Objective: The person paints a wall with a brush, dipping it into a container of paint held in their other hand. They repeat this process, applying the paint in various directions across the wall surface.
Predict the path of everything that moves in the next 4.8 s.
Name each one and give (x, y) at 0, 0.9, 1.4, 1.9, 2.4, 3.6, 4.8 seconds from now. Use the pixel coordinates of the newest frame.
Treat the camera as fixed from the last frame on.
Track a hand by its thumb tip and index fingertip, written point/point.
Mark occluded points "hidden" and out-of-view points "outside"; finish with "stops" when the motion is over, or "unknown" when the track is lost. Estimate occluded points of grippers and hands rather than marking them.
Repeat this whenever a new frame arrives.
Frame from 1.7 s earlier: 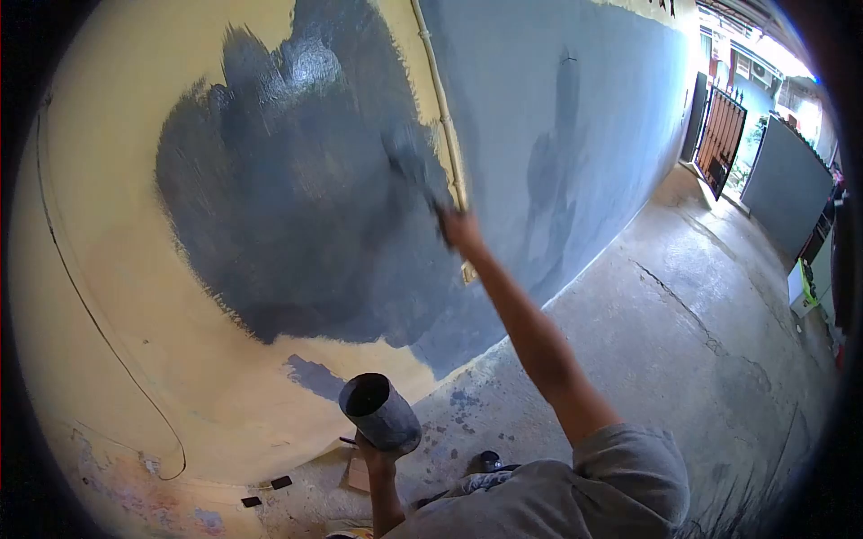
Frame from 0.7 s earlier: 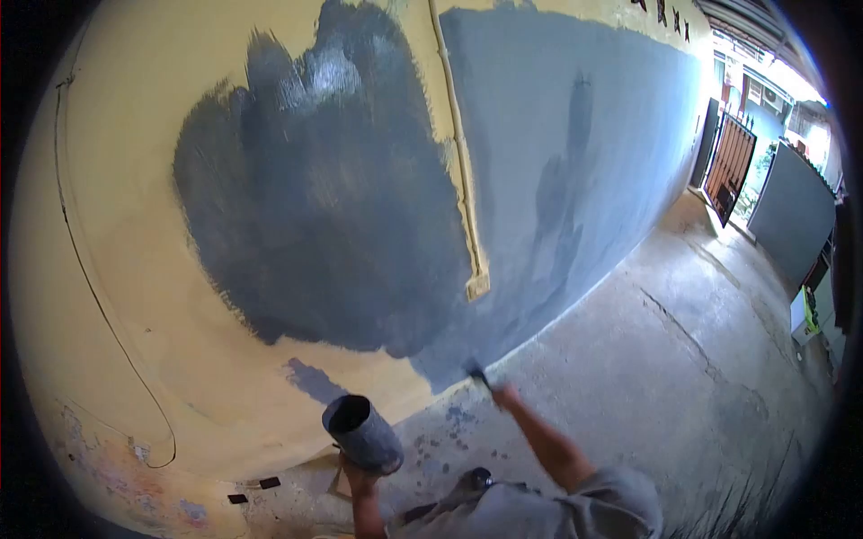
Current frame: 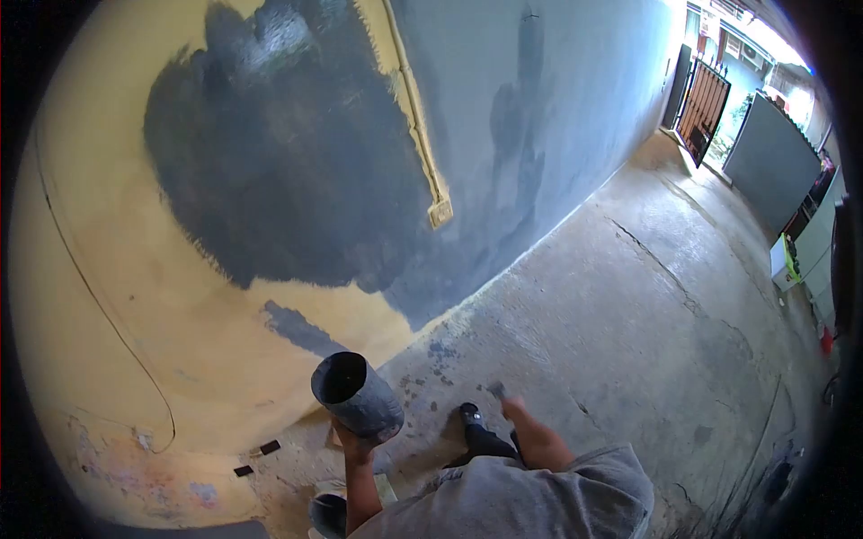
long-handled paint brush: (500, 395) (557, 502) (707, 453) (746, 416) (741, 422) (470, 487) (333, 324)
gray cylindrical paint container: (357, 398) (468, 471) (589, 455) (639, 417) (639, 429) (443, 467) (306, 340)
left hand: (382, 428)/(343, 395) (482, 505)/(459, 460) (591, 483)/(580, 445) (641, 446)/(628, 413) (639, 451)/(628, 420) (464, 483)/(417, 462) (321, 344)/(297, 332)
right hand: (502, 408)/(505, 407) (632, 484)/(619, 476) (751, 441)/(754, 433) (769, 408)/(775, 407) (774, 397)/(765, 401) (533, 471)/(536, 461) (360, 326)/(366, 328)

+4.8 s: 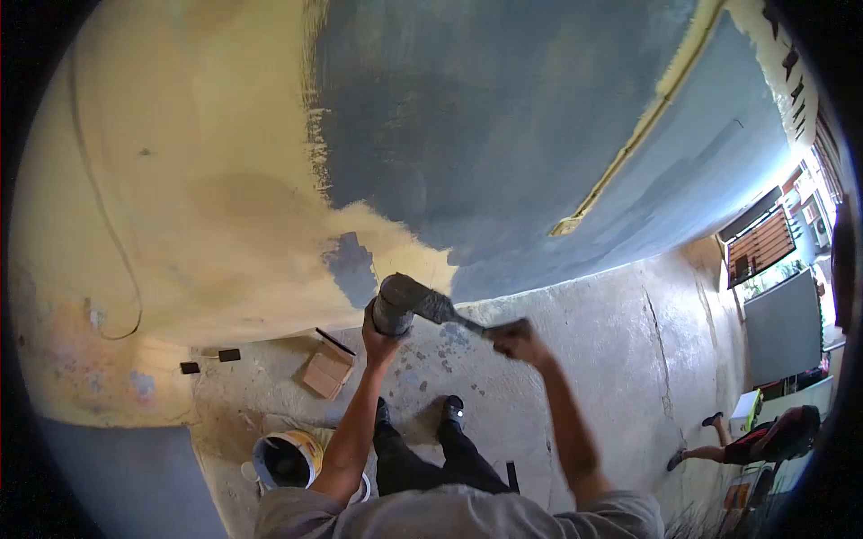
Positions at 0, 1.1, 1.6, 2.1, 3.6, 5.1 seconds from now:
long-handled paint brush: (449, 314) (427, 316) (452, 275) (434, 305) (441, 318) (374, 303)
gray cylindrical paint container: (392, 311) (312, 333) (290, 347) (304, 356) (300, 369) (249, 368)
left hand: (411, 325)/(383, 297) (338, 351)/(296, 335) (323, 367)/(279, 347) (339, 380)/(293, 350) (333, 399)/(287, 363) (275, 391)/(235, 365)
right hand: (489, 336)/(491, 339) (433, 334)/(429, 342) (448, 310)/(440, 315) (437, 324)/(434, 334) (440, 327)/(440, 337) (380, 325)/(381, 338)

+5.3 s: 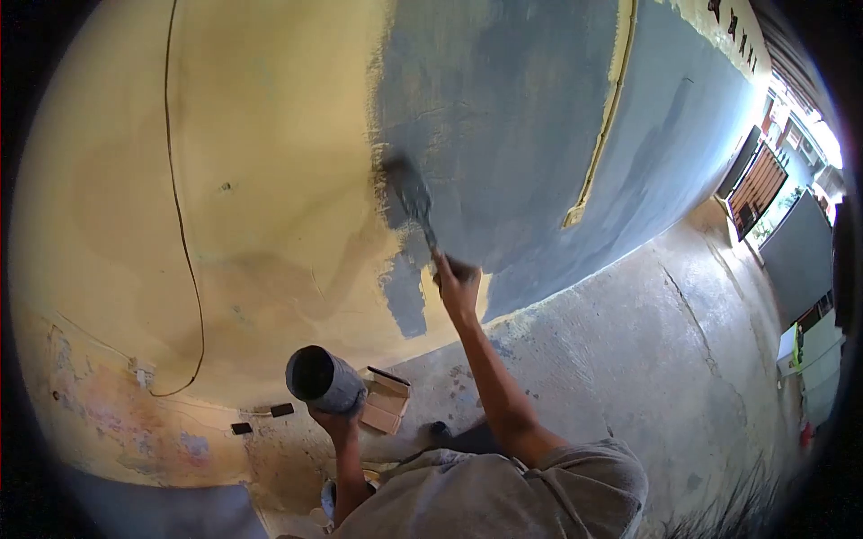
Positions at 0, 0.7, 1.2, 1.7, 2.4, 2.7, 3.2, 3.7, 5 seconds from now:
long-handled paint brush: (422, 218) (422, 254) (424, 316) (412, 202) (386, 200) (421, 340) (465, 340) (467, 330) (495, 306)
gray cylindrical paint container: (325, 380) (306, 381) (305, 380) (303, 381) (312, 378) (327, 366) (374, 350) (448, 339) (423, 311)
left hand: (359, 394)/(308, 384) (341, 394)/(296, 385) (340, 392)/(294, 384) (337, 392)/(295, 386) (345, 395)/(304, 378) (353, 387)/(314, 368) (386, 365)/(353, 330) (443, 351)/(425, 312) (436, 328)/(407, 298)
right hand: (439, 256)/(440, 278) (433, 282)/(432, 296) (430, 330)/(434, 343) (421, 254)/(414, 267) (407, 250)/(414, 273) (433, 338)/(441, 348) (532, 346)/(532, 329) (505, 342)/(511, 341) (539, 315)/(554, 326)

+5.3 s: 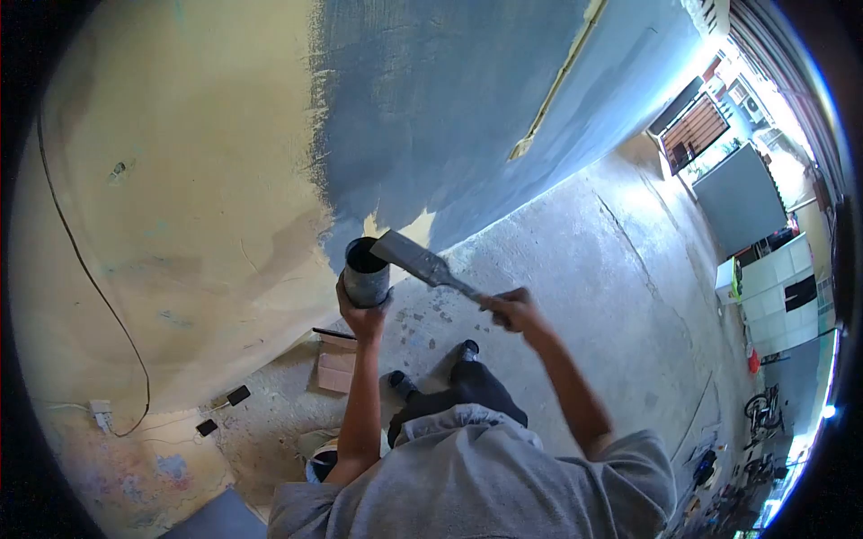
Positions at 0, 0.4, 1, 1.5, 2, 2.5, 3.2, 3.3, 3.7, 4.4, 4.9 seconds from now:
long-handled paint brush: (442, 275) (403, 269) (414, 266) (405, 227) (383, 258) (394, 268) (413, 269) (418, 274) (433, 238) (448, 242) (438, 254)
gray cylindrical paint container: (367, 272) (323, 279) (312, 334) (317, 348) (325, 357) (339, 357) (323, 348) (326, 345) (331, 325) (348, 307) (359, 295)
left hand: (389, 290)/(352, 270) (350, 286)/(310, 285) (342, 339)/(301, 341) (350, 354)/(305, 351) (361, 359)/(317, 361) (372, 361)/(334, 357) (357, 355)/(319, 348) (360, 353)/(322, 346) (364, 335)/(327, 326) (379, 319)/(343, 310) (390, 307)/(355, 297)
right hand: (482, 298)/(486, 311) (422, 285)/(421, 295) (430, 291)/(428, 304) (427, 258)/(422, 277) (396, 281)/(392, 290) (404, 290)/(405, 299) (419, 287)/(418, 296) (425, 291)/(424, 301) (445, 265)/(442, 269) (456, 258)/(457, 265) (444, 268)/(443, 278)

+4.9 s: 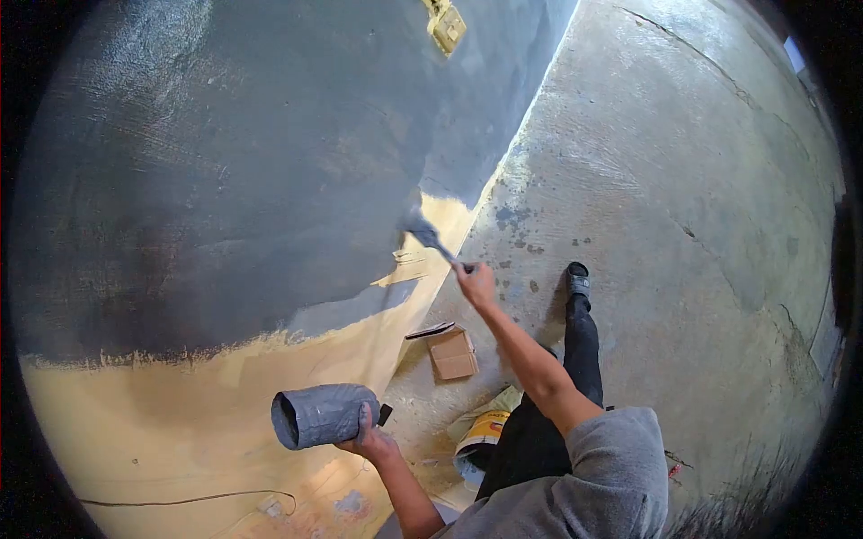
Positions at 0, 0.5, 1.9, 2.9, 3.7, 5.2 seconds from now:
long-handled paint brush: (438, 247) (385, 292) (427, 290) (380, 325) (352, 334) (514, 318)
gray cylindrical paint container: (325, 416) (318, 432) (312, 481) (306, 497) (329, 509) outside
left hand: (366, 408)/(328, 413) (355, 420)/(321, 427) (336, 466)/(319, 475) (328, 484)/(310, 490) (350, 500)/(330, 508) outside
right hand: (453, 263)/(463, 271) (423, 314)/(429, 311) (441, 309)/(452, 315) (407, 342)/(414, 337) (374, 348)/(393, 353) (466, 309)/(474, 303)

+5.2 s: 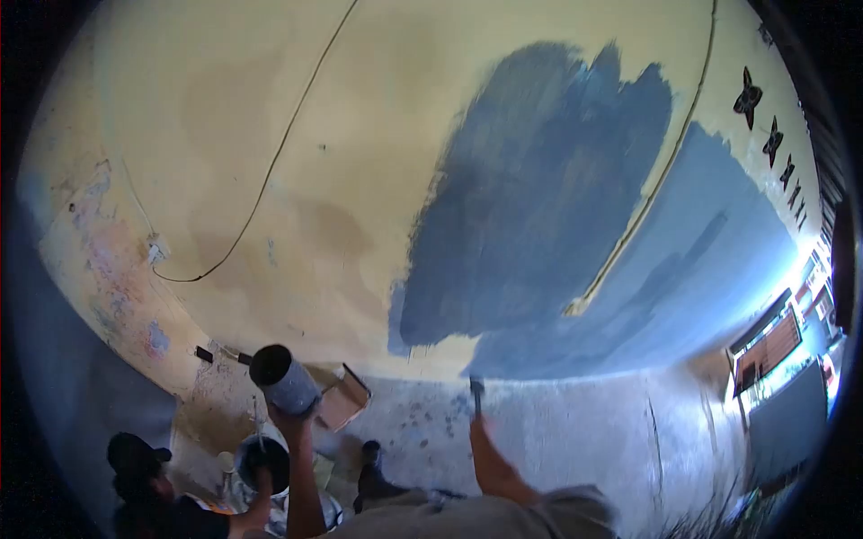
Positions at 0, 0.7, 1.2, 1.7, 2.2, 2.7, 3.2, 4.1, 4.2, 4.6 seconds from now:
long-handled paint brush: (477, 400) (533, 536) (532, 534) (564, 507) (592, 479) (689, 235) (677, 119) (695, 61) (704, 51) (621, 155)
gray cylindrical paint container: (285, 380) (419, 484) outside outside (546, 522) (486, 445) (520, 434) (467, 458) (463, 464) (447, 476)
left hand: (315, 403)/(275, 384) (451, 506)/(411, 481) outside outside/(534, 537) (569, 532)/(534, 518) (518, 465)/(466, 447) (539, 432)/(485, 406) (466, 472)/(444, 448) (465, 475)/(440, 451) (476, 486)/(443, 462)
right hand: (474, 374)/(472, 379) (522, 499)/(522, 505) outside outside (594, 495)/(591, 502) (700, 275)/(693, 281) (690, 145)/(688, 142) (713, 88)/(710, 83) (715, 81)/(711, 75) (658, 156)/(654, 154)

